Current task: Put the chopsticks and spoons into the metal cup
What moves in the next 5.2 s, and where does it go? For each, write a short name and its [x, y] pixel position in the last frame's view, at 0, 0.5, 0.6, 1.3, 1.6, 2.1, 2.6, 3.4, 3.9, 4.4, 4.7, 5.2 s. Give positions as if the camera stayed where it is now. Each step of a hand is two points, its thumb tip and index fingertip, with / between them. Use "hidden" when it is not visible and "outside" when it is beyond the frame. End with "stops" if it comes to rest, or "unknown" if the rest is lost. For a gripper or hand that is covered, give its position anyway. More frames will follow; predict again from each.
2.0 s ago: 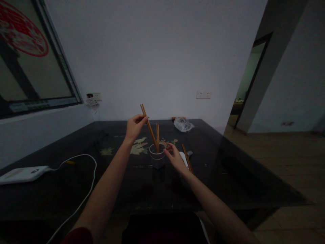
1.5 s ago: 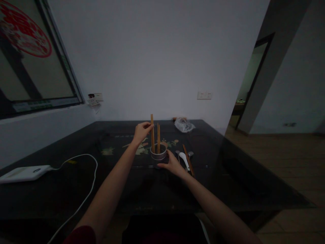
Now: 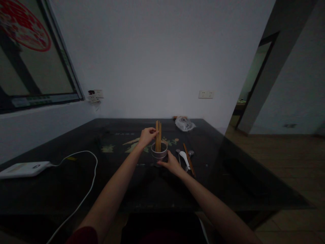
left hand: [159, 132]/[158, 133] [159, 132]/[158, 133] [159, 133]/[159, 134] [159, 133]/[159, 135] [159, 133]/[158, 135] [160, 134]/[158, 136] [162, 136]/[160, 138] [150, 142]/[151, 143] [153, 149]/[154, 150] [150, 146]/[150, 147] [146, 141]/[147, 144] [160, 158]/[161, 162]
right hand: [158, 163]/[162, 151] [158, 163]/[162, 152] [158, 163]/[162, 152] [158, 163]/[162, 152] [158, 163]/[162, 152] [158, 163]/[162, 152] [158, 163]/[162, 152] [158, 163]/[162, 151] [159, 164]/[161, 151] [160, 166]/[162, 150] [164, 165]/[165, 149] [180, 150]/[179, 147]

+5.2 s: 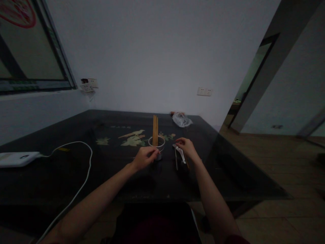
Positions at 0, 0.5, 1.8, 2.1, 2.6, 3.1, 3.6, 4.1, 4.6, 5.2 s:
pair of reddish-brown chopsticks: [185, 153] [185, 153] [185, 154] [185, 153] [172, 139] [168, 138] [173, 143] stops
left hand: [157, 151]/[159, 155] [168, 170]/[168, 173] [170, 173]/[171, 174] [170, 172]/[171, 173] [171, 164]/[172, 163] [168, 157]/[169, 160] [169, 164]/[168, 166] [169, 161]/[170, 159] stops
right hand: [176, 144]/[176, 142] [184, 151]/[186, 150] [184, 154]/[184, 150] [184, 153]/[184, 149] [172, 146]/[174, 142] [166, 147]/[170, 142] [172, 142]/[169, 139] [168, 144]/[172, 144] [165, 144]/[169, 143] [165, 146]/[167, 144]

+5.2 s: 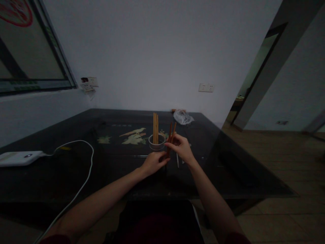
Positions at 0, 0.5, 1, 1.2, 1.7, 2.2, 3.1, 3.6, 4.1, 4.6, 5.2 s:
pair of reddish-brown chopsticks: [171, 141] [171, 141] [171, 141] [172, 142] [172, 142] [182, 128] [161, 130] stops
left hand: [169, 159]/[169, 159] [168, 159]/[168, 161] [168, 159]/[167, 162] [168, 159]/[167, 162] [167, 160]/[169, 156] [155, 143]/[149, 131] [159, 154]/[156, 139] stops
right hand: [164, 144]/[166, 142] [168, 142]/[167, 139] [168, 144]/[169, 143] [168, 144]/[168, 143] [168, 145]/[170, 145] [183, 125]/[183, 125] [158, 127]/[159, 127] [158, 128]/[160, 128] [157, 128]/[161, 128] [156, 128]/[160, 127] [159, 128]/[161, 128]

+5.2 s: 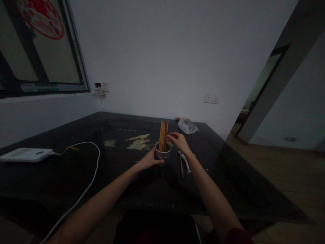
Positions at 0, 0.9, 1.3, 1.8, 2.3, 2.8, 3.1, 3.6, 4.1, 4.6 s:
long metal spoon: [181, 163] [181, 163] [181, 163] [181, 163] [181, 163] [182, 167] [182, 166] [182, 162] [187, 156] [147, 128]
left hand: [164, 162]/[161, 147] [163, 159]/[161, 144] [155, 144]/[155, 137] [183, 156]/[184, 158] [183, 157]/[183, 155] [182, 158]/[179, 155] [182, 158]/[180, 156] [183, 157]/[181, 156] [188, 147]/[187, 151] [147, 124]/[147, 126]
right hand: [166, 136]/[167, 136] [189, 147]/[188, 152] [189, 148]/[188, 153] [189, 150]/[188, 154] [189, 150]/[188, 154] [189, 151]/[188, 154] [189, 151]/[188, 154] [190, 151]/[188, 154] [193, 148]/[191, 152] [178, 144]/[176, 145]

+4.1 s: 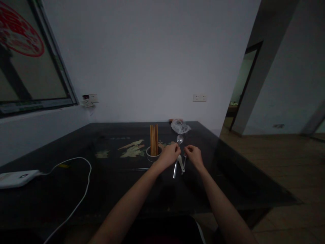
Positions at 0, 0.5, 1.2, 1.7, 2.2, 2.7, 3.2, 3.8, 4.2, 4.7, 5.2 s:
long metal spoon: [177, 157] [134, 134] [144, 140] [146, 142] [149, 146] stops
left hand: [178, 148]/[178, 152] [135, 130]/[135, 132] [144, 136]/[144, 136] [146, 137]/[146, 139] [150, 139]/[149, 143] [151, 143]/[149, 144] [150, 143]/[149, 144] [149, 142]/[147, 144] [144, 137]/[143, 136] [143, 140]/[145, 142] [147, 152]/[144, 160]
right hand: [185, 148]/[184, 151] [168, 146]/[167, 147] [157, 154]/[161, 145] [153, 167]/[155, 148] [153, 166]/[156, 149] [153, 166]/[156, 149] [153, 166]/[156, 149] [153, 166]/[156, 149] [153, 167]/[155, 148] [154, 168]/[156, 149] [156, 170]/[156, 151]

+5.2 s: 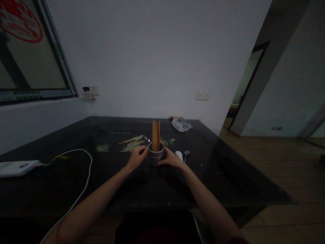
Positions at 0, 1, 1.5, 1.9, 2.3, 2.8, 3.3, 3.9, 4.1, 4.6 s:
white ceramic soup spoon: [180, 156] [180, 156] [180, 158] [179, 157] [177, 156] [175, 154] [173, 146] [160, 135] [156, 139] [153, 146]
left hand: [149, 148]/[146, 155] [148, 146]/[144, 154] [150, 155]/[149, 148] [156, 161]/[155, 146] stops
right hand: [158, 165]/[158, 147] [178, 153]/[179, 150] [178, 158]/[180, 149] [177, 158]/[179, 151] [176, 156]/[178, 152] [177, 151]/[177, 151] [175, 140]/[174, 140] [164, 135]/[165, 131] [161, 137]/[162, 135] [159, 145]/[159, 145]

